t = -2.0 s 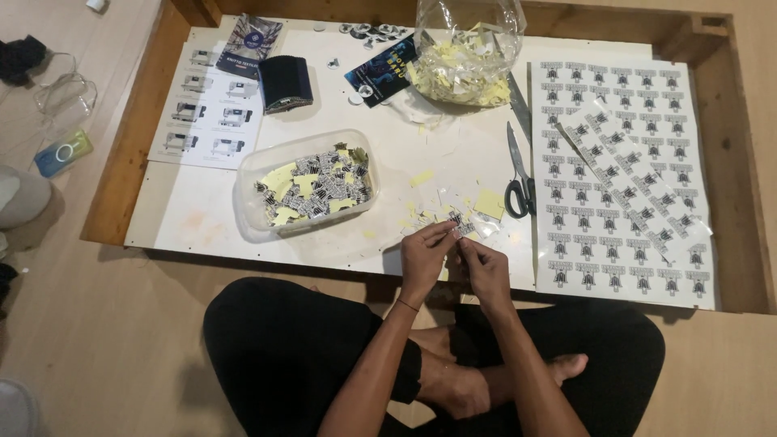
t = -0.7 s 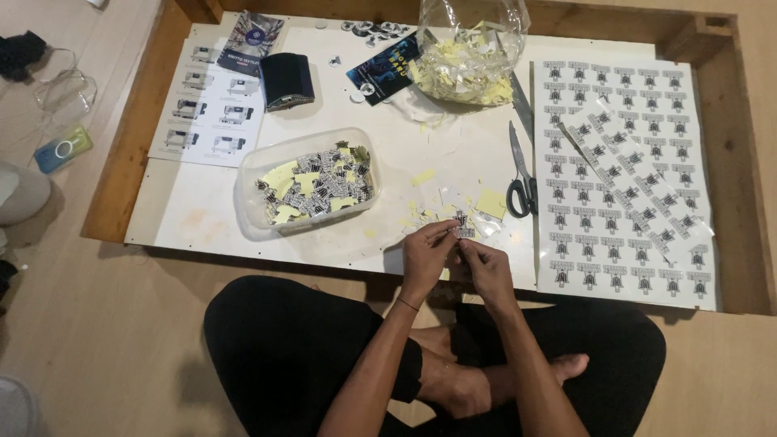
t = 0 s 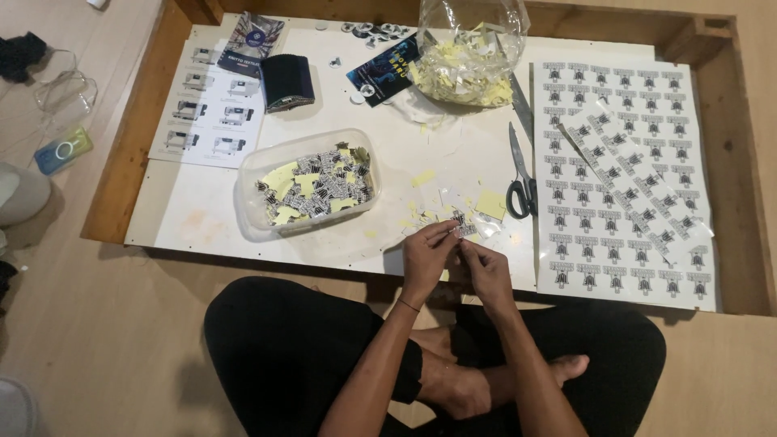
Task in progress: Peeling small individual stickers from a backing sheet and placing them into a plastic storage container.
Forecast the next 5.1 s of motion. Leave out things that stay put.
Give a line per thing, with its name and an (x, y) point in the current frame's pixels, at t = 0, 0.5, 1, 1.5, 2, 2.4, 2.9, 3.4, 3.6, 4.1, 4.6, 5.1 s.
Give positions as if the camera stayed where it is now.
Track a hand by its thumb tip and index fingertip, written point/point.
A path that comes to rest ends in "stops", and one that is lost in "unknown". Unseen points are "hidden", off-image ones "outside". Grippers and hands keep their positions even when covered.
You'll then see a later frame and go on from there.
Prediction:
right hand: (464, 248)/(453, 248) (465, 247)/(454, 248) (465, 246)/(454, 246) (466, 246)/(456, 246) (464, 244)/(457, 240) (464, 246)/(456, 242) (473, 240)/(460, 244) (468, 246)/(457, 239) stops

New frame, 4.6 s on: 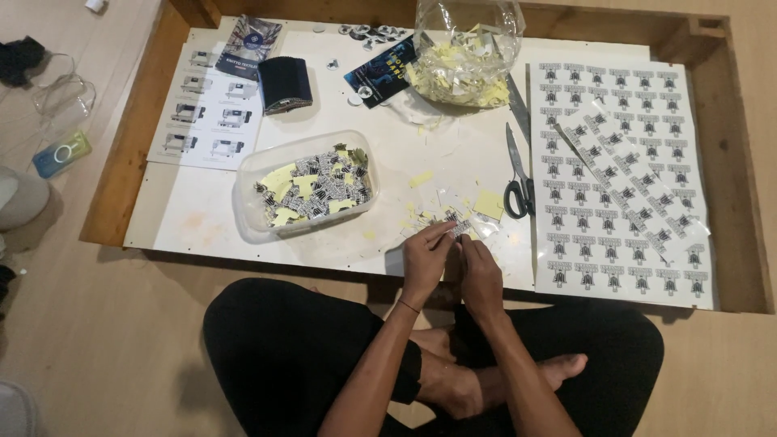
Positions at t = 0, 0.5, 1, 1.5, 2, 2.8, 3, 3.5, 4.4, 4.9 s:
right hand: (457, 248)/(461, 236) (459, 247)/(461, 236) (460, 246)/(463, 233) (467, 246)/(455, 247) (465, 248)/(453, 248) (468, 242)/(453, 256) (467, 245)/(452, 246) (466, 246)/(455, 243) (466, 249)/(455, 245) (466, 249)/(452, 252)

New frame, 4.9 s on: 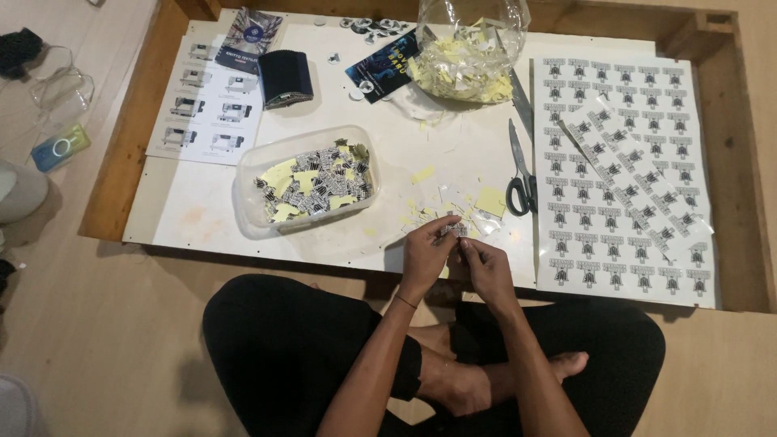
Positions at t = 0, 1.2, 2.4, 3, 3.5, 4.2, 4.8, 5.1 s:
right hand: (466, 246)/(452, 249) (463, 243)/(462, 233) (469, 242)/(453, 250) (467, 241)/(454, 259) (467, 240)/(455, 259) (469, 241)/(455, 240) stops

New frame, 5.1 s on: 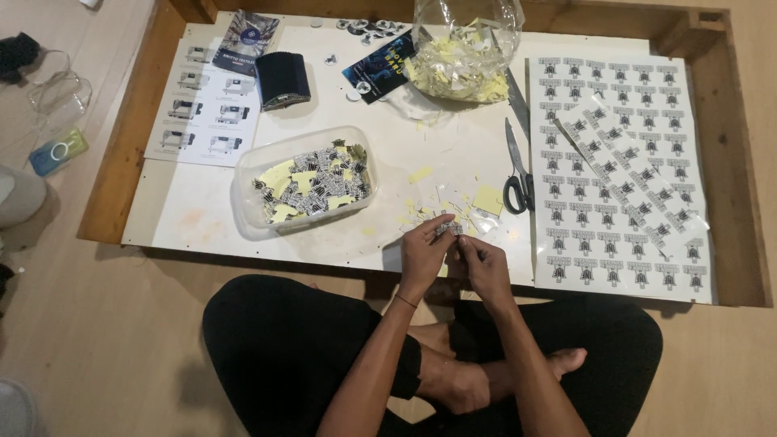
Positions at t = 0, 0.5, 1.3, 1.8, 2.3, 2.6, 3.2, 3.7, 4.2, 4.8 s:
left hand: (452, 232)/(454, 214) (451, 230)/(451, 214) (454, 231)/(451, 211) (454, 231)/(451, 211) (454, 231)/(451, 206) (452, 229)/(442, 200) (462, 232)/(450, 208) (452, 222)/(443, 219) (455, 225)/(452, 223) (455, 224)/(452, 223)
right hand: (464, 244)/(453, 239) (465, 247)/(451, 247) (463, 241)/(463, 232) (471, 236)/(469, 230) (465, 240)/(464, 236) (455, 246)/(453, 243) stops

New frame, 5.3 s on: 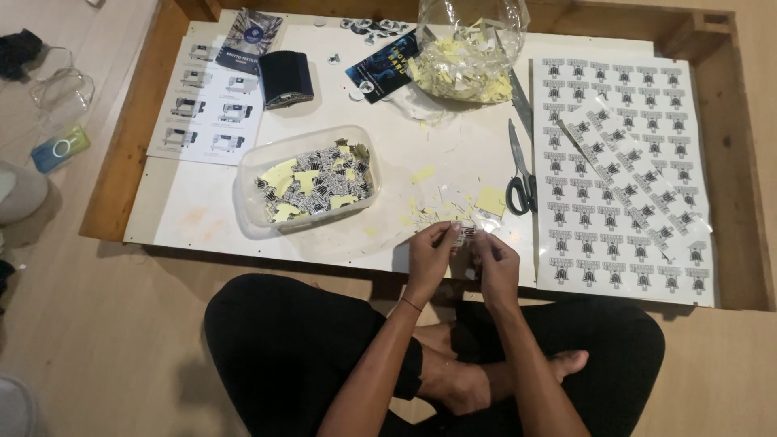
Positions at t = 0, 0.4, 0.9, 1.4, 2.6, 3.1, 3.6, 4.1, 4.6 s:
right hand: (477, 235)/(469, 241) (475, 241)/(460, 251) (475, 243)/(459, 249) (473, 242)/(457, 247) (457, 243)/(458, 239) (470, 234)/(469, 233) (481, 232)/(478, 230) (472, 237)/(469, 222) (474, 234)/(465, 225)

